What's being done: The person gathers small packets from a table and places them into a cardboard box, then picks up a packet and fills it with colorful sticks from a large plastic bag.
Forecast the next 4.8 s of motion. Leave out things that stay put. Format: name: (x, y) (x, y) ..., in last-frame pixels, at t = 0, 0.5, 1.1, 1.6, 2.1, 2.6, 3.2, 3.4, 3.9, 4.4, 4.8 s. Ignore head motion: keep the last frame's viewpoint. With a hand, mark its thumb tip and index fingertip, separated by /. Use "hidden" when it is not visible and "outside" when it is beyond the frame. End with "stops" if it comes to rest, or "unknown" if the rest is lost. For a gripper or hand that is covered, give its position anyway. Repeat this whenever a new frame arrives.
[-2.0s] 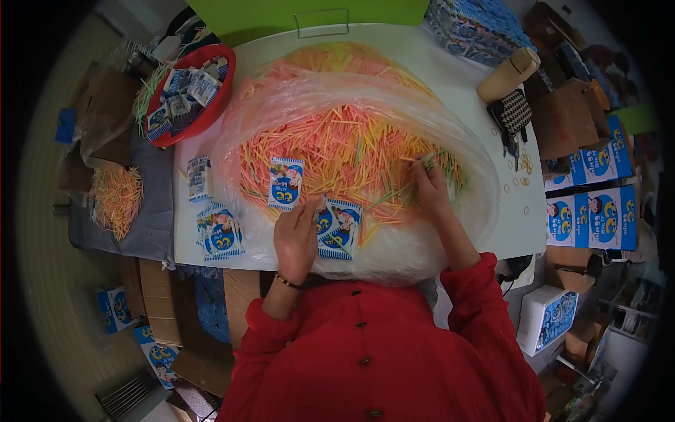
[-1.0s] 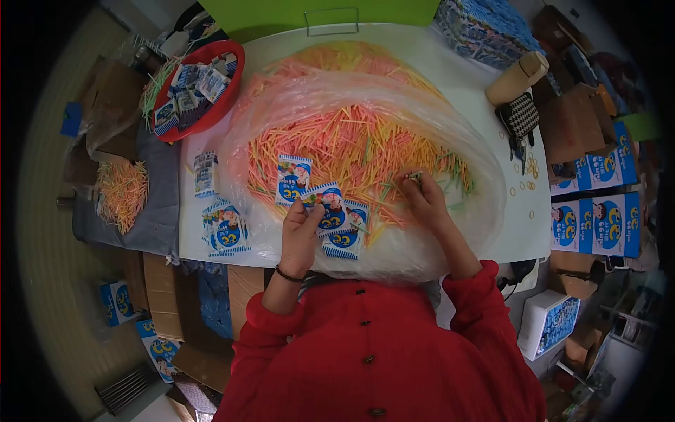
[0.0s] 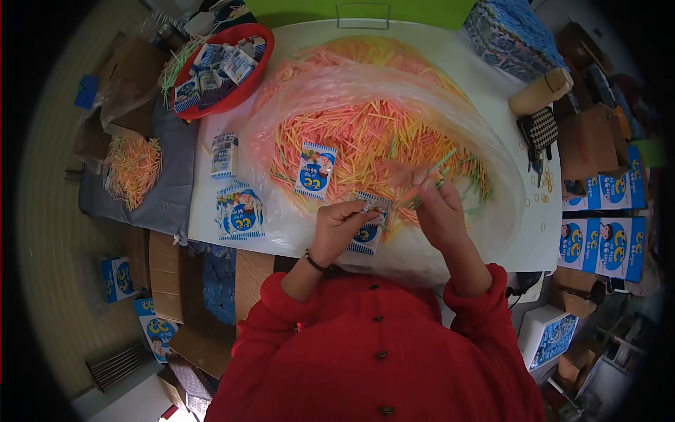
blue and white candy packet: (370, 208) (372, 207) (374, 190) (321, 219) (242, 214) stops
blue and white candy packet: (366, 221) (366, 221) (366, 221) (366, 221) (366, 221) (366, 221) (357, 210) (344, 199) (362, 205) (369, 207) (370, 202)
bunch of colorful candy sticks: (424, 181) (401, 188) (388, 176) hidden hidden hidden hidden hidden hidden hidden hidden
bunch of colorful candy sticks: hidden hidden hidden hidden hidden (380, 112) (441, 177) (458, 171) (465, 173) (393, 190) (376, 196)
left hand: (370, 215)/(374, 208) (369, 216)/(374, 204) (368, 190)/(377, 168) (303, 228)/(295, 216) (295, 213)/(283, 204) (369, 222)/(350, 205) (346, 207)/(343, 203) (340, 203)/(340, 191) (357, 203)/(361, 197) (364, 214)/(369, 202) (365, 208)/(375, 191)
right hand: (426, 183)/(411, 181) (400, 185)/(388, 190) (402, 187)/(404, 173) (387, 204)/(387, 195) (412, 165)/(405, 156) (381, 121)/(371, 111) (434, 182)/(429, 170) (446, 176)/(441, 166) (470, 167)/(460, 161) (392, 186)/(381, 184) (383, 206)/(385, 188)

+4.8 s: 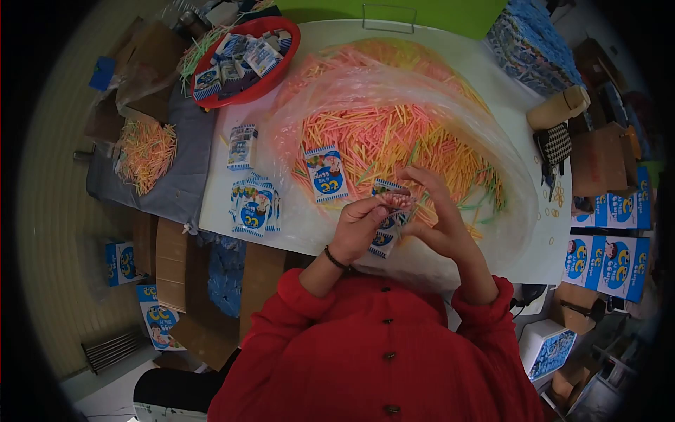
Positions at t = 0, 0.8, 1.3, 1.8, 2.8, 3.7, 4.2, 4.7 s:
blue and white candy packet: (391, 205) (256, 198) (267, 206) (267, 206) (267, 206) (267, 206) (267, 206) hidden
blue and white candy packet: (327, 174) (327, 174) (324, 172) (316, 181) (400, 214) (404, 200) (298, 227) (258, 211)
bunch of colorful candy sticks: hidden hidden (393, 105) (472, 169) (450, 203) (415, 191) hidden hidden
left hand: (386, 210)/(398, 195) (265, 200)/(248, 185) (327, 179)/(305, 173) (313, 188)/(313, 163) (396, 221)/(401, 218) (399, 203)/(409, 187) (313, 228)/(299, 208) (351, 213)/(336, 201)
right hand: (406, 210)/(409, 192) (442, 179)/(441, 174) (393, 112)/(378, 93) (457, 173)/(454, 165) (456, 199)/(442, 197) (427, 201)/(428, 185) (435, 202)/(438, 197) (422, 151)/(424, 144)

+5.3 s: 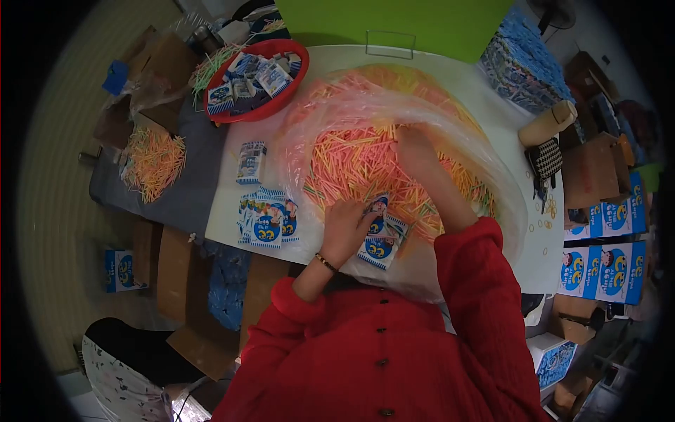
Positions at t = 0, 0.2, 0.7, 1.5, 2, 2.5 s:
blue and white candy packet: (376, 215) (371, 212) (360, 207) (367, 208) (374, 210) (391, 213)
bunch of colorful candy sticks: (401, 131) (419, 140) (433, 161) (453, 194) (485, 186) (463, 205)
left hand: (375, 219)/(363, 219) (369, 212)/(365, 206) (352, 199)/(362, 199) (359, 207)/(366, 201) (356, 207)/(371, 201) (384, 211)/(376, 202)
right hand: (398, 143)/(401, 134) (411, 147)/(413, 147) (413, 186)/(429, 181) (440, 202)/(440, 193) (478, 183)/(472, 179) (460, 205)/(458, 199)

